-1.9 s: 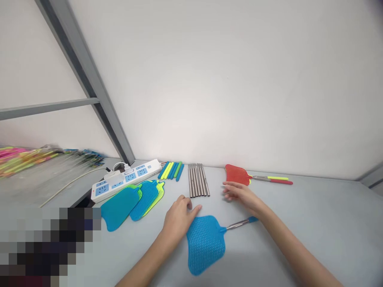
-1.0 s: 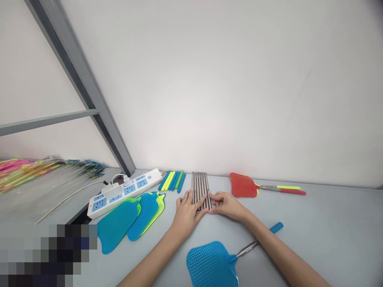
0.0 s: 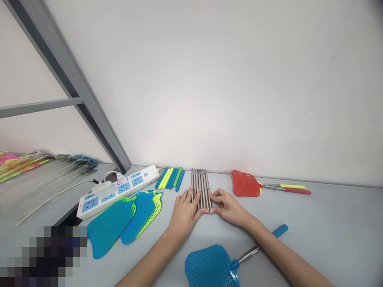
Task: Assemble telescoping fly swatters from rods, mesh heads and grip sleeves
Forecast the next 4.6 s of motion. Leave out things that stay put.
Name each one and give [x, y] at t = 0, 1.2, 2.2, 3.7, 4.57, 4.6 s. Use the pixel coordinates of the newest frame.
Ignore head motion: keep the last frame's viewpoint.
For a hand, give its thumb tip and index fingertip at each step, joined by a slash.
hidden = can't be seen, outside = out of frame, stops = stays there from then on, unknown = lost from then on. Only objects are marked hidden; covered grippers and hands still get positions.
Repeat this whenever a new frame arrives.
left hand: [207, 209]/[201, 191] [200, 210]/[198, 190] [202, 210]/[197, 187] [202, 208]/[198, 188] [198, 210]/[203, 195] [199, 211]/[203, 195]
right hand: [212, 211]/[206, 200] [213, 212]/[206, 198] [213, 212]/[207, 192] [214, 199]/[209, 188] stops

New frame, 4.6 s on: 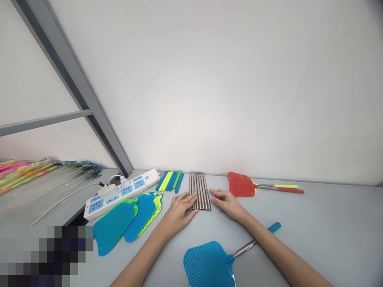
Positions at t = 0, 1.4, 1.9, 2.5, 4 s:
blue fly swatter with telescoping metal rod and blue grip: [232, 257] [232, 257] [231, 258] [222, 232] [220, 248]
left hand: [196, 211]/[200, 197] [195, 207]/[199, 197] [195, 210]/[202, 196] [220, 249]/[220, 222] [218, 247]/[217, 262]
right hand: [212, 198]/[206, 192] [217, 190]/[216, 199] [243, 250]/[237, 254] [256, 224]/[249, 218] [272, 219]/[266, 221]

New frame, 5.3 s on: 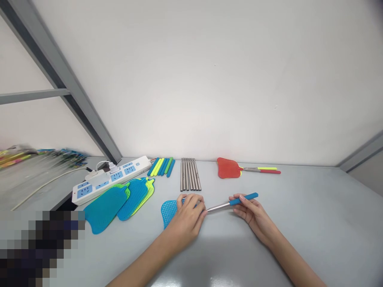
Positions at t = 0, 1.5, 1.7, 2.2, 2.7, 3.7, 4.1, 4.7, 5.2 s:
blue fly swatter with telescoping metal rod and blue grip: [205, 210] [215, 209] [216, 207] [215, 203] [208, 196] [209, 204] [209, 206] stops
left hand: [203, 211]/[206, 214] [238, 265]/[249, 263] [229, 237]/[240, 252] [224, 231]/[222, 219] [209, 216]/[212, 211] [204, 206]/[206, 219] [204, 205]/[210, 216] [205, 207]/[214, 220] [206, 207]/[216, 220]
right hand: [242, 196]/[235, 196] [230, 208]/[222, 206] [231, 208]/[222, 205] [232, 208]/[221, 201] [224, 199]/[214, 194] [220, 205]/[213, 204] [218, 209]/[215, 207] [218, 207]/[220, 215] [217, 209]/[220, 215]

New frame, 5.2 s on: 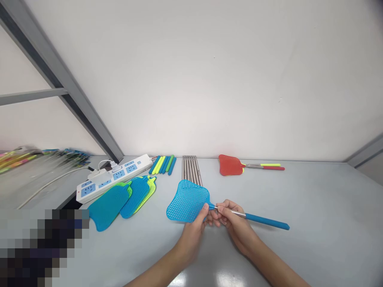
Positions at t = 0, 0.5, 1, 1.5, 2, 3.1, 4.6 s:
blue fly swatter with telescoping metal rod and blue grip: [212, 206] [212, 206] [212, 206] [206, 201] [203, 203] [193, 222] [185, 210]
left hand: [207, 205]/[217, 218] [209, 204]/[219, 216] [208, 203]/[219, 214] [202, 199]/[208, 206] [199, 202]/[209, 201] [206, 212]/[207, 239] [200, 200]/[189, 228]
right hand: [219, 207]/[221, 213] [219, 206]/[221, 212] [220, 207]/[222, 212] [225, 203]/[227, 209] [224, 203]/[226, 210] [213, 218]/[220, 224] [223, 208]/[232, 215]

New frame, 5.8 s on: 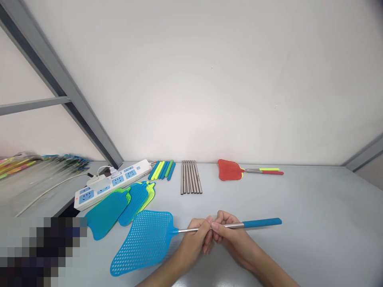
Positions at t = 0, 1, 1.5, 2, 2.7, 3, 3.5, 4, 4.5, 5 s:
blue fly swatter with telescoping metal rod and blue grip: [176, 231] [174, 231] [173, 226] [177, 228] [179, 227] [178, 226] [180, 222] [179, 222] [177, 226] [178, 226]
left hand: [211, 215]/[210, 243] [209, 216]/[206, 240] [208, 214]/[205, 246] [212, 216]/[208, 248] [212, 215]/[207, 242] [211, 215]/[204, 240] [212, 213]/[202, 236] [212, 214]/[204, 235] [212, 214]/[213, 247] [212, 216]/[208, 240]
right hand: [215, 224]/[221, 230] [218, 220]/[223, 226] [212, 230]/[215, 230] [212, 222]/[219, 246] [215, 221]/[223, 240] [215, 219]/[224, 238] [216, 216]/[225, 235] [215, 221]/[221, 239] stops

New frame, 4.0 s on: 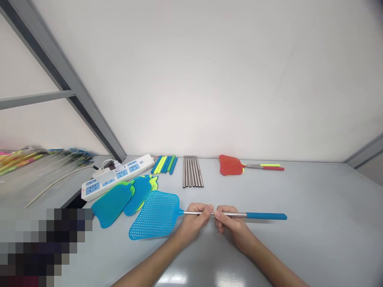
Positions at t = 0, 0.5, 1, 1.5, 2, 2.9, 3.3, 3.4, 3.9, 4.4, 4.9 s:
blue fly swatter with telescoping metal rod and blue grip: [181, 213] [180, 216] [180, 217] [180, 215] [179, 213] [178, 208] [177, 205] [176, 204] [176, 207] [168, 220] [170, 219]
left hand: [213, 206]/[205, 225] [213, 206]/[213, 236] [213, 208]/[209, 230] [213, 207]/[207, 227] [212, 205]/[203, 224] [210, 200]/[200, 218] [207, 198]/[197, 215] [206, 197]/[196, 214] [209, 201]/[201, 221] [214, 209]/[212, 232] [214, 210]/[221, 231]
right hand: [216, 212]/[221, 229] [214, 212]/[221, 229] [217, 212]/[222, 229] [217, 210]/[223, 226] [217, 209]/[228, 223] [219, 204]/[230, 218] [222, 202]/[232, 216] [222, 202]/[232, 216] [220, 205]/[227, 222] [216, 213]/[223, 232] [217, 213]/[225, 230]

